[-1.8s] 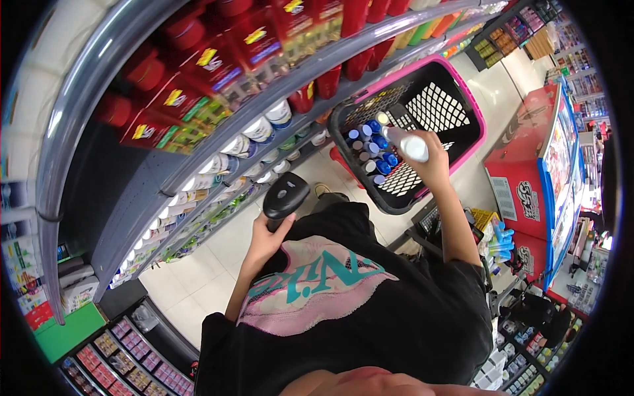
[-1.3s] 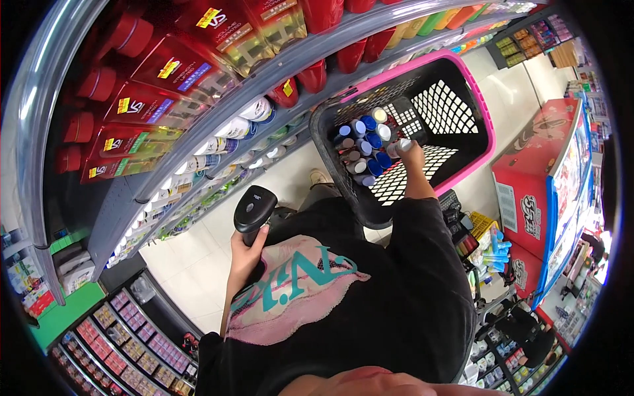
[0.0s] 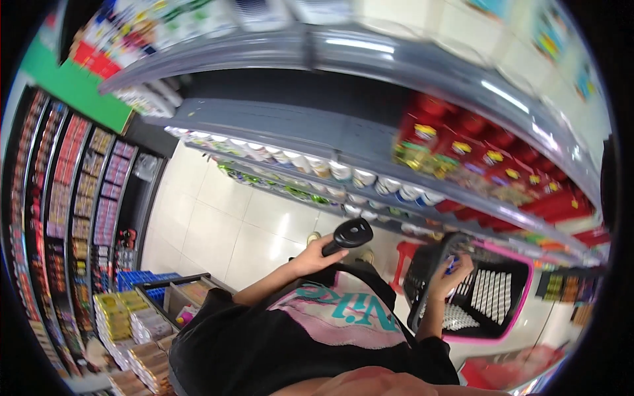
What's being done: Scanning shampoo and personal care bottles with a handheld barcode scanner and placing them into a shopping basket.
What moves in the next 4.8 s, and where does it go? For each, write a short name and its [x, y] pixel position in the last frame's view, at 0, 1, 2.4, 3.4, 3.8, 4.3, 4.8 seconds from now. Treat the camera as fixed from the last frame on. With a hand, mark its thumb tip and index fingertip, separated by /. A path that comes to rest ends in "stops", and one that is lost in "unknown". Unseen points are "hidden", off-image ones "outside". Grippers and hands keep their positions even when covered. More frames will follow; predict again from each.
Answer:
black handheld barcode scanner: [349, 236] [230, 220] [248, 207] [376, 230] [374, 240] [369, 245] [356, 234]
white shampoo bottle with gold cap: hidden [152, 97] [199, 167] [463, 297] [443, 296] [438, 297] hidden
left hand: [345, 254]/[346, 242] [237, 232]/[237, 228] [254, 222]/[256, 219] [374, 250]/[372, 247] [374, 259]/[372, 252] [369, 263]/[365, 259] [351, 253]/[348, 245]
right hand: [451, 259]/[460, 252] [146, 96]/[143, 70] [253, 200]/[230, 194] [461, 297]/[472, 298] [437, 298]/[449, 297] [426, 303]/[440, 297] [469, 271]/[470, 269]

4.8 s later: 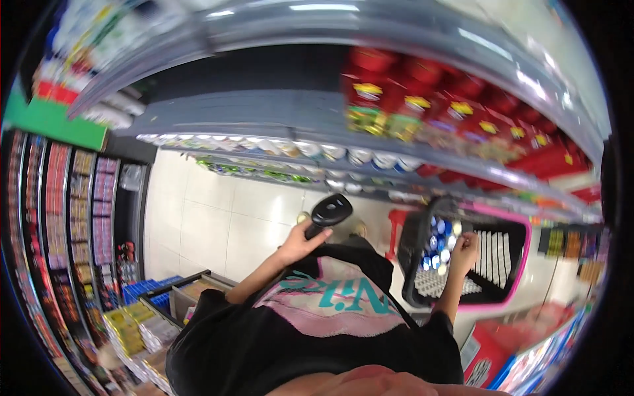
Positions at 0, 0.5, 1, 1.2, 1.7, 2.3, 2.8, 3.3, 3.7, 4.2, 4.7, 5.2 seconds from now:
black handheld barcode scanner: [329, 213] [252, 198] [206, 222] [203, 226] [207, 216] [289, 200] [339, 202] [345, 206] [343, 210] [337, 210] [313, 204] [228, 192]
white shampoo bottle with gold cap: [119, 103] [119, 103] [119, 103] [122, 100] [120, 134] [334, 245] [479, 257] [459, 236] [450, 232] [453, 230] hidden hidden
left hand: [326, 233]/[323, 225] [254, 215]/[254, 206] [214, 231]/[214, 228] [212, 235]/[213, 233] [214, 227]/[215, 225] [282, 219]/[285, 213] [338, 223]/[337, 220] [348, 227]/[345, 220] [346, 228]/[337, 232] [340, 229]/[335, 224] [313, 223]/[314, 213] [232, 209]/[232, 199]
right hand: [460, 239]/[460, 237] [198, 152]/[196, 148] [119, 100]/[124, 72] [107, 99]/[115, 72] [135, 138]/[119, 128] [335, 279]/[333, 252] [476, 256]/[489, 255] [456, 237]/[466, 239] [449, 227]/[456, 230] [453, 236]/[461, 231] [454, 231]/[466, 225] [181, 168]/[170, 151]

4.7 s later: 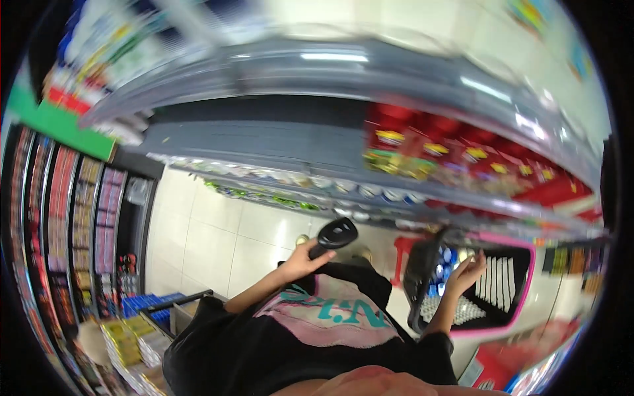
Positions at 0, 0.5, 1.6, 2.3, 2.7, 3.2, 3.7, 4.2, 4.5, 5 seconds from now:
black handheld barcode scanner: [335, 237] [248, 221] [208, 247] [200, 227] [290, 229] [349, 233] [362, 251] [364, 254] [366, 253] [355, 245]
white gold-capped bottle with pink label: [115, 136] [115, 136] [129, 128] [169, 202] [365, 283] [493, 295] [470, 275] [463, 267] [464, 266] hidden
left hand: [335, 255]/[336, 245] [252, 238]/[252, 228] [216, 256]/[217, 253] [210, 238]/[211, 235] [286, 247]/[285, 245] [347, 253]/[347, 248] [364, 272]/[361, 265] [366, 273]/[360, 269] [368, 272]/[360, 271] [354, 264]/[352, 256]
right hand: [469, 259]/[480, 252] [205, 197]/[194, 179] [121, 131]/[129, 106] [203, 209]/[181, 215] [365, 292]/[377, 283] [486, 292]/[497, 296] [464, 271]/[471, 276] [457, 265]/[463, 268] [460, 264]/[464, 268] [473, 260]/[477, 255]

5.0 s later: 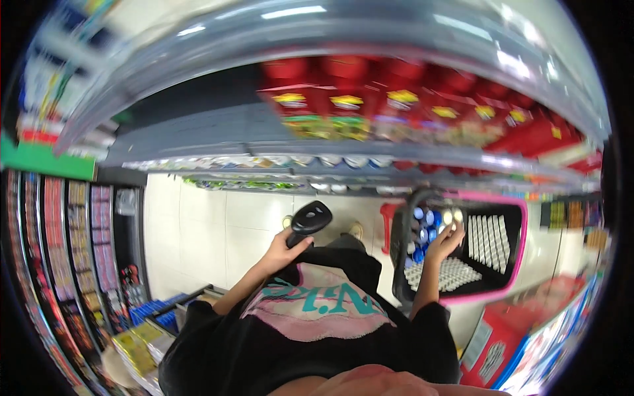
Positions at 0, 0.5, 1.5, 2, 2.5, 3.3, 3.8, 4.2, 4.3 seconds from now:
black handheld barcode scanner: [309, 221] [231, 213] [182, 249] [176, 233] [172, 211] [296, 204] [318, 225] [319, 230] [319, 230]
white gold-capped bottle with pink label: [93, 138] [93, 138] [102, 131] [92, 148] [156, 202] [474, 251] [447, 247] [439, 244] [438, 244]
left hand: [309, 241]/[308, 233] [234, 230]/[234, 222] [190, 254]/[191, 252] [183, 241]/[184, 238] [179, 223]/[180, 218] [296, 225]/[298, 220] [320, 245]/[319, 240] [321, 250]/[320, 244] [321, 251]/[319, 245]
right hand: [449, 226]/[453, 221] [196, 191]/[189, 187] [86, 130]/[92, 107] [98, 155]/[90, 142] [169, 221]/[154, 221] [469, 252]/[486, 253] [447, 249]/[458, 252] [435, 242]/[444, 246] [435, 242]/[441, 246]

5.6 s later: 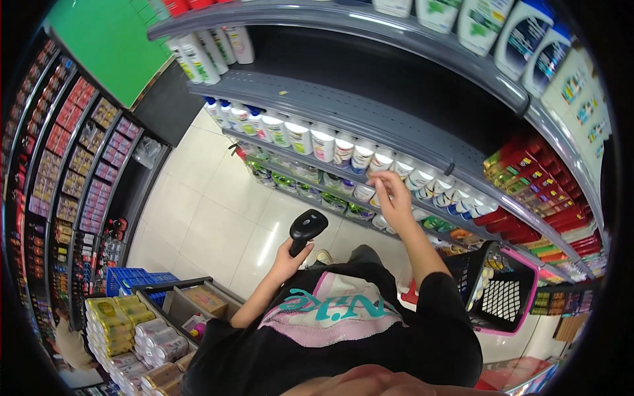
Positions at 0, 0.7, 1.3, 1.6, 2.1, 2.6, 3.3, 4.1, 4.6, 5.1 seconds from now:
black handheld barcode scanner: [306, 229] [231, 232] [212, 184] [222, 171] [260, 181] [334, 243] [421, 275] [452, 249] [448, 263] [441, 278]
white gold-capped bottle with pink label: [241, 45] [241, 45] [236, 45] [244, 66] [284, 189] [355, 283] [470, 333] [492, 311] [467, 304] [455, 304]
left hand: [313, 248]/[310, 242] [244, 240]/[242, 237] [221, 193]/[221, 191] [225, 184]/[227, 183] [251, 198]/[257, 196] [319, 259]/[323, 256] [409, 287]/[410, 283] [446, 262]/[445, 258] [447, 279]/[444, 275] [441, 293]/[437, 289]
right hand: [378, 182]/[374, 176] [252, 27]/[259, 21] [247, 33]/[252, 18] [252, 82]/[246, 59] [280, 221]/[268, 198] [340, 312]/[355, 293] [460, 342]/[479, 342] [491, 310]/[498, 312] [469, 306]/[477, 305] [459, 304]/[462, 305]

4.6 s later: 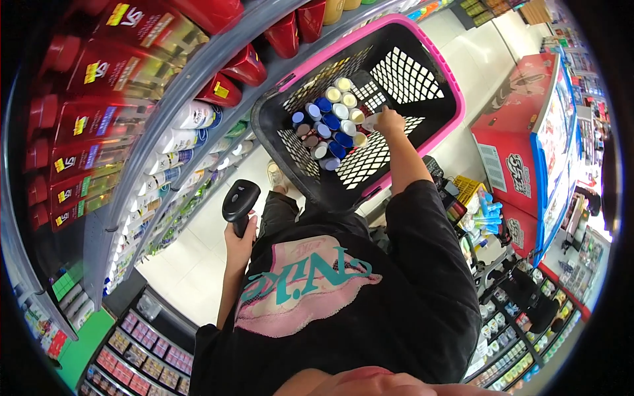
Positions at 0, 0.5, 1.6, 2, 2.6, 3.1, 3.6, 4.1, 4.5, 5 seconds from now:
black handheld barcode scanner: [240, 204] [254, 218] [225, 256] [201, 284] [175, 304] [156, 303] [151, 305] [145, 304] [147, 294] [199, 284]
white gold-capped bottle with pink label: [374, 122] [366, 131] [358, 138] hidden hidden hidden hidden hidden hidden hidden
white Clear bottle with green label: [83, 316] [83, 316] [83, 316] [83, 316] [83, 316] [83, 316] [82, 314] [106, 329] [145, 322] [236, 317]
left hand: [255, 218]/[253, 212] [270, 231]/[267, 226] [241, 266]/[238, 260] [215, 292]/[212, 287] [182, 304]/[182, 302] [161, 304]/[161, 301] [158, 310]/[157, 306] [153, 309]/[152, 306] [157, 305]/[156, 300] [208, 297]/[207, 291]
right hand: [375, 127]/[385, 113] [367, 132]/[374, 125] [361, 107]/[361, 97] [201, 225]/[193, 224] [107, 306]/[105, 306] [85, 319]/[75, 311] [81, 320]/[67, 309] [112, 329]/[111, 336] [159, 333]/[155, 339] [245, 325]/[231, 327]

